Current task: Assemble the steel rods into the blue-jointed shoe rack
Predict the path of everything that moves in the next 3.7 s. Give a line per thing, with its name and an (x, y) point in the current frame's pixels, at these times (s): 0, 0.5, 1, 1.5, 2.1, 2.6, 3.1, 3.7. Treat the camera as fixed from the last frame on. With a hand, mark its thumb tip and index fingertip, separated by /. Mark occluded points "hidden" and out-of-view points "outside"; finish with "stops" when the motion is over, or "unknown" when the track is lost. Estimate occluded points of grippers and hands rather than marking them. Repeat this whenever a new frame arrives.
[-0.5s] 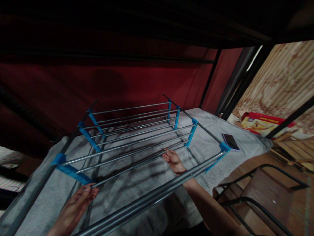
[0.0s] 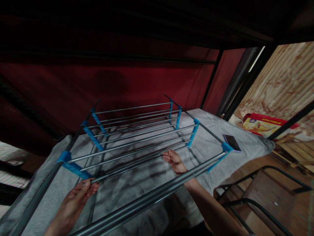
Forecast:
left hand: (93, 184)/(93, 182) (94, 183)/(97, 181) (96, 182)/(88, 185) (93, 182)/(93, 177) (97, 181)/(96, 178) stops
right hand: (168, 150)/(166, 154) (140, 173)/(133, 168) (130, 170)/(120, 171) (131, 169)/(121, 170) (132, 169)/(122, 169) (129, 169)/(121, 168) (127, 170)/(121, 169) (126, 170)/(121, 169)

